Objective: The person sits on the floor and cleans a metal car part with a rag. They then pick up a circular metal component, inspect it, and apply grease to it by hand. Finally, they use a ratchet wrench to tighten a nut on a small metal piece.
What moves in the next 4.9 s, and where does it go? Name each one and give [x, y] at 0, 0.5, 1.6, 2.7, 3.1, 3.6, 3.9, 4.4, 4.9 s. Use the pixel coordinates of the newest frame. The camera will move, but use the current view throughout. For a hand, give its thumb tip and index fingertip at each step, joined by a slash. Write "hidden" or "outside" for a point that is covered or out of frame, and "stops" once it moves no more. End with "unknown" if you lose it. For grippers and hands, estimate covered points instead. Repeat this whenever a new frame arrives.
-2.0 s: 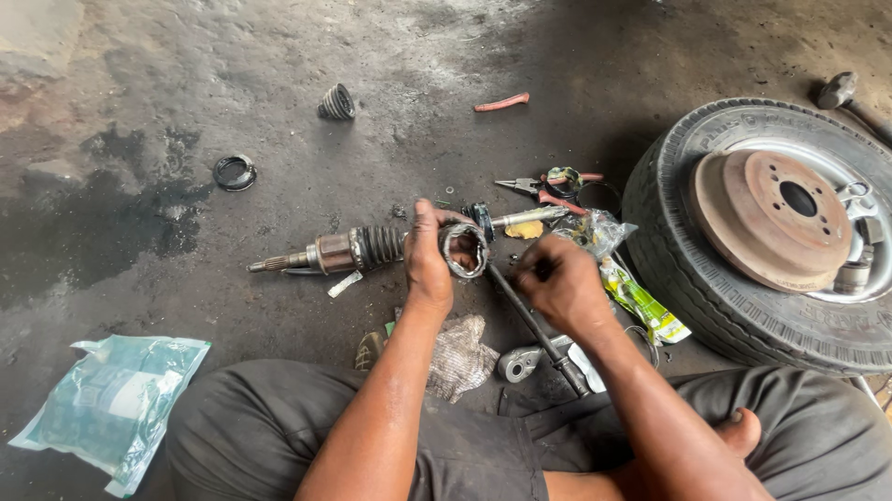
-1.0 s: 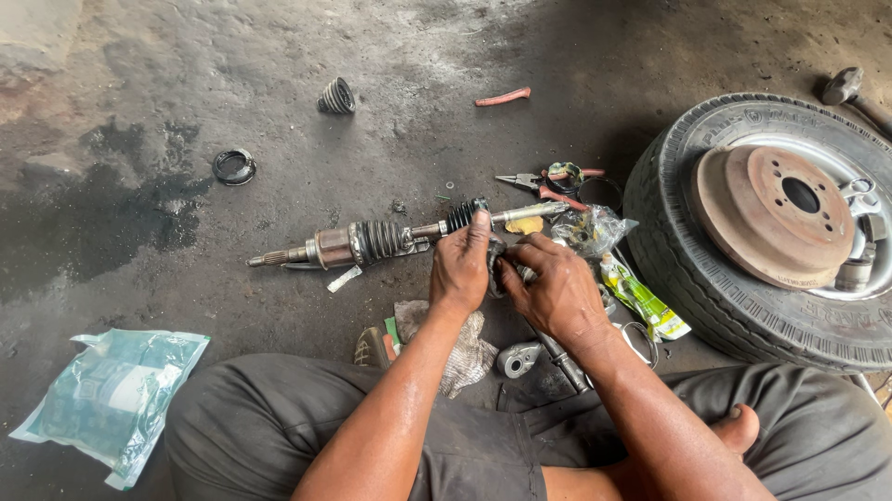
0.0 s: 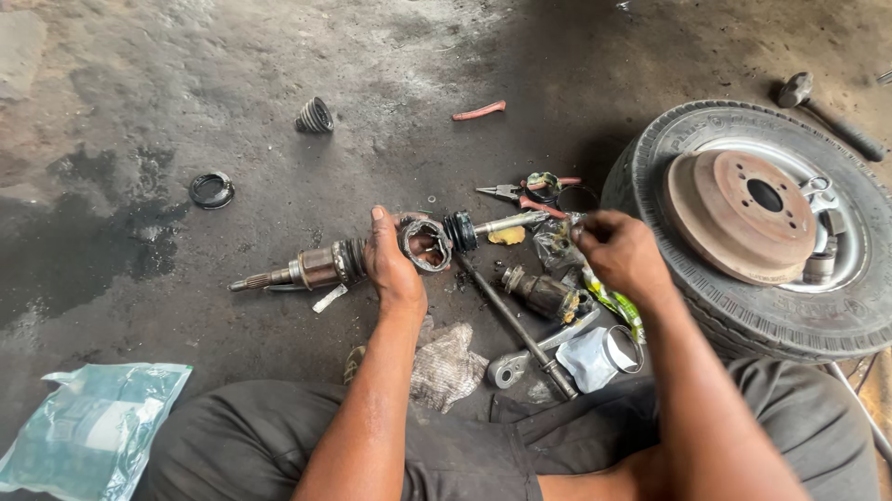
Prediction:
black rubber ring: [426, 245] [441, 251] [449, 255] [480, 258] [484, 261] [489, 270] [494, 284] [476, 269] [490, 268]
lobed silver metal ring: [426, 246] [441, 253] [450, 256] hidden hidden [489, 270] [495, 284] [476, 269] [491, 268]
small flat metal blade: hidden hidden hidden [495, 253] [496, 252] [501, 249] [501, 260] [552, 231] [531, 239]
crumpled clear plastic wrapper: [562, 244] [572, 228] stops
left hand: [372, 211]/[414, 216] [388, 215]/[437, 228] [409, 214]/[449, 229] [457, 223]/[479, 230] [455, 229]/[482, 235] [460, 222]/[503, 243] [473, 222]/[523, 263] [436, 212]/[499, 229] [451, 217]/[485, 236]
right hand: [574, 247]/[572, 219] [586, 275]/[548, 259] [496, 332]/[486, 320] [504, 269]/[508, 254] [502, 264]/[512, 261] [512, 260]/[518, 255] [510, 270]/[517, 265] [552, 241]/[554, 208] [511, 249]/[522, 219]

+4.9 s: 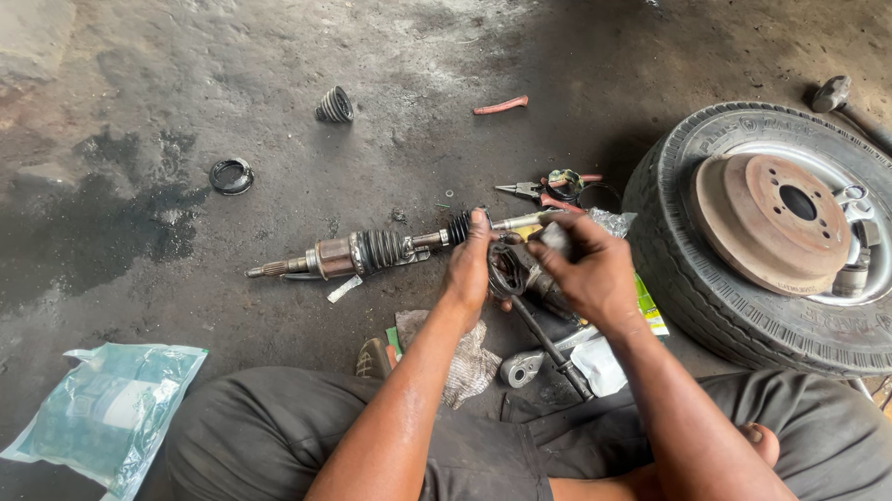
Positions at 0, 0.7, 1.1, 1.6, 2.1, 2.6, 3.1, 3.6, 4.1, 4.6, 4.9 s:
black rubber ring: [506, 267] [499, 265] [499, 259] [503, 263] [494, 251] [508, 260] [515, 256] [497, 245] [487, 239] [529, 251] [521, 246]
small flat metal blade: [552, 239] [566, 239] [523, 248] [517, 246] [511, 244] [523, 255] [512, 286] [543, 261] [543, 261] hidden hidden
left hand: [470, 214]/[502, 234] [483, 226]/[512, 245] [495, 217]/[510, 235] [504, 221]/[514, 222] [474, 218]/[500, 229] [499, 225]/[515, 233] [505, 237]/[520, 230] [484, 225]/[506, 221] [487, 224]/[491, 211] [488, 223]/[517, 232] [514, 249]/[509, 245]
right hand: [530, 248]/[543, 218] [563, 247]/[566, 209] [537, 252]/[537, 242] [531, 266]/[524, 253] [526, 263]/[524, 253] [529, 267]/[535, 259] [529, 286]/[526, 287] [553, 269]/[540, 257] [534, 283]/[534, 251] [526, 285]/[521, 256] [530, 284]/[531, 256]

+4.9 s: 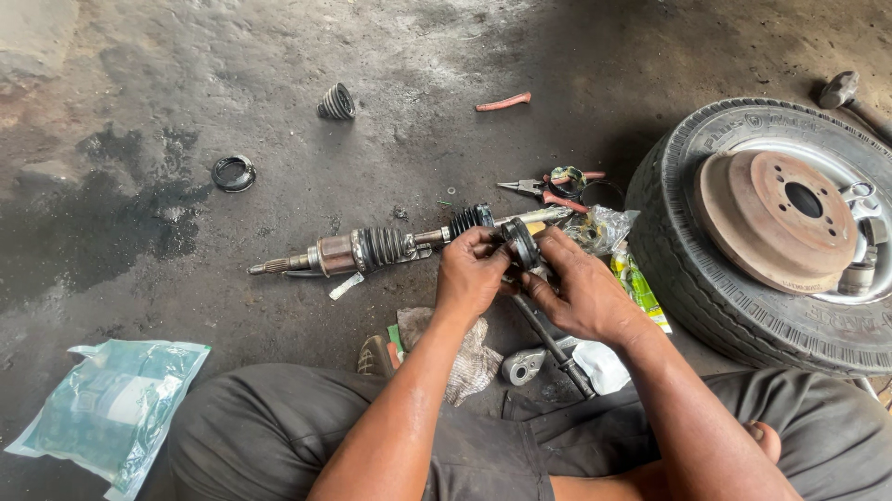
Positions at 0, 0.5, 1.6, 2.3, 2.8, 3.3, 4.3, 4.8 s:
black rubber ring: [520, 244] [564, 237] [498, 238] [503, 249] [505, 270] [514, 258] [517, 256] [523, 261]
small flat metal blade: hidden hidden hidden [520, 238] [509, 256] [517, 244] [562, 255] [566, 248]
left hand: [513, 246]/[509, 243] [437, 328]/[430, 316] [459, 214]/[506, 211] [468, 213]/[524, 230] [492, 221]/[537, 260] [496, 218]/[540, 243] [489, 220]/[536, 235] [495, 229]/[536, 231]
right hand: [529, 281]/[530, 253] [594, 250]/[559, 205] [557, 242]/[556, 210] [538, 261]/[536, 245] [542, 290]/[519, 264] [532, 280]/[530, 263] [536, 248]/[538, 241] [543, 239]/[545, 238]

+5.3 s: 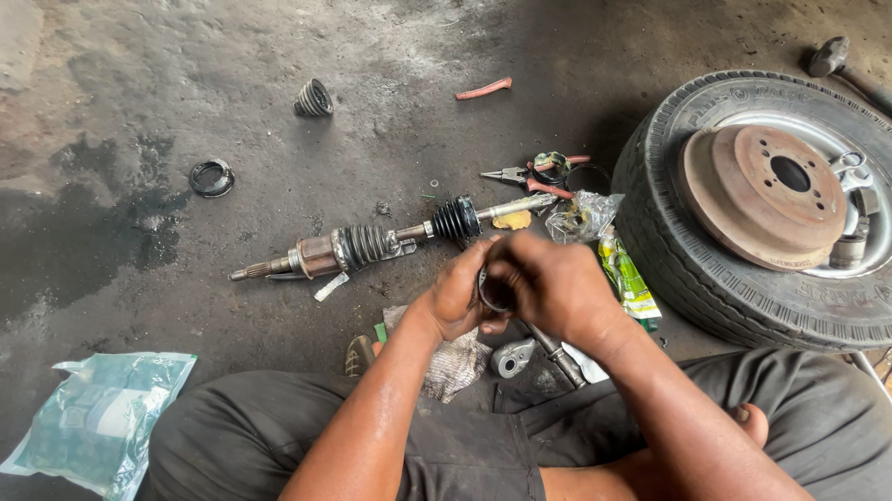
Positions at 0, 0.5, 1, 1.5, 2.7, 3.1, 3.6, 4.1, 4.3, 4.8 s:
black rubber ring: [496, 287] [480, 268] [482, 281] [484, 291] [444, 242] [434, 233] [455, 238] [475, 247] [483, 251] [501, 253]
left hand: [488, 235]/[518, 277] [471, 222]/[513, 255] [479, 230]/[508, 266] [480, 237]/[509, 267] [396, 202]/[464, 222] [393, 199]/[453, 216] [419, 195]/[479, 221] [455, 204]/[488, 220] [461, 205]/[499, 222] [493, 221]/[508, 230]
right hand: [495, 271]/[500, 257] [493, 251]/[503, 234] [491, 256]/[490, 247] [488, 263]/[493, 258] [510, 281]/[488, 239] [503, 282]/[480, 261] [504, 255]/[516, 245] [520, 261]/[510, 234] [513, 259]/[500, 228] [515, 263]/[516, 250]

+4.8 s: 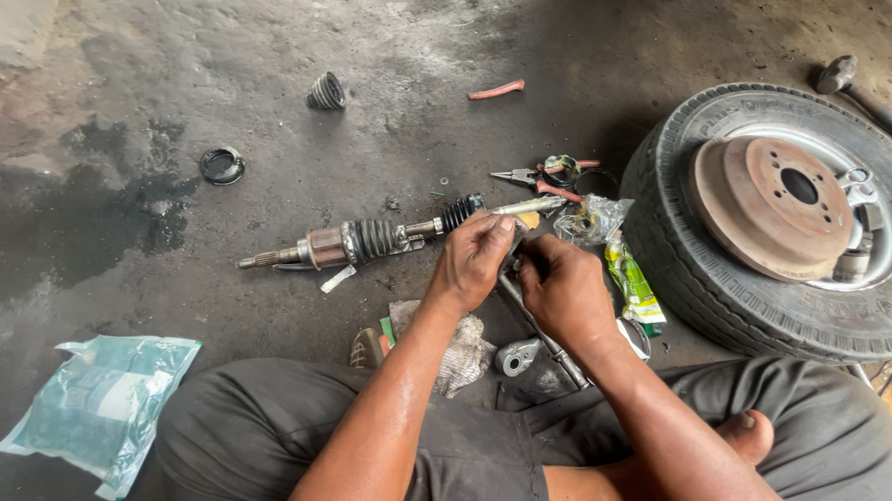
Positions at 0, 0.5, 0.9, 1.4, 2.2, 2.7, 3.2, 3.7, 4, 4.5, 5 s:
black rubber ring: [513, 252] [456, 223] [465, 223] [452, 227] [487, 236] [505, 246] [508, 249] [511, 246] [521, 254] [460, 222] [441, 215]
small flat metal blade: [516, 239] [521, 242] [520, 231] [501, 231] [517, 236] [508, 249] [519, 244] [529, 240] [534, 237] hidden hidden
left hand: [508, 219]/[520, 230] [412, 196]/[467, 199] [433, 189]/[477, 201] [416, 192]/[463, 205] [453, 205]/[494, 207] [471, 206]/[519, 231] [483, 204]/[524, 239] [492, 207]/[524, 220] [506, 217]/[535, 219] [410, 195]/[476, 188] [391, 189]/[457, 184]
right hand: [526, 262]/[527, 249] [541, 247]/[532, 240] [537, 237]/[535, 223] [515, 247]/[518, 238] [530, 243]/[542, 225] [522, 257]/[526, 235] [524, 264]/[523, 236] [541, 257]/[529, 228] [543, 246]/[540, 247] [546, 236]/[536, 211] [540, 253]/[522, 230]

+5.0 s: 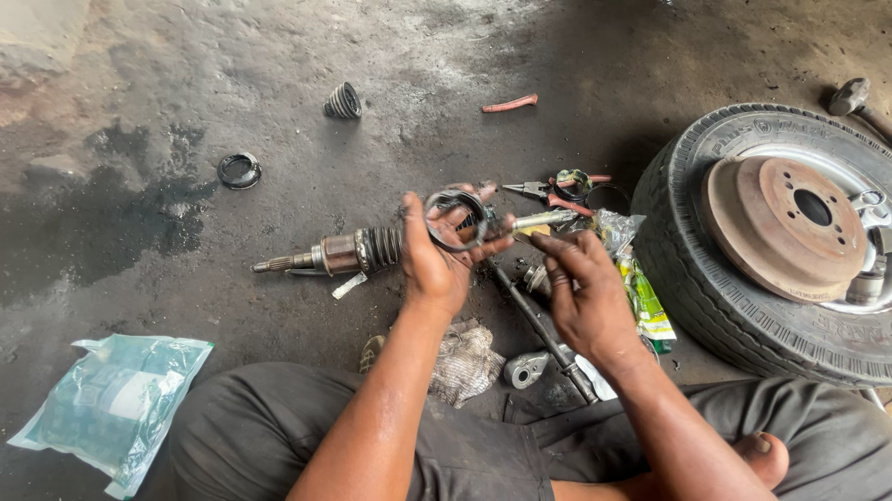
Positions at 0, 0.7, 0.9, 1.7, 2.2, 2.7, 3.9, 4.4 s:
black rubber ring: [454, 220] [490, 254] [489, 258] [464, 246] [453, 242] [482, 257] [498, 264] [503, 270]
lobed silver metal ring: hidden hidden hidden hidden [478, 334] [504, 270] stops
left hand: [407, 193]/[471, 190] [458, 236]/[511, 217] [458, 229]/[508, 234] [437, 215]/[462, 180] [415, 205]/[450, 192] [442, 213]/[478, 224] [456, 215]/[496, 226] [452, 209]/[507, 234]
right hand: [553, 261]/[536, 238] [521, 288]/[518, 257] [514, 281]/[514, 263] [457, 370]/[443, 339] [484, 347]/[486, 335] [533, 268]/[526, 257] stops

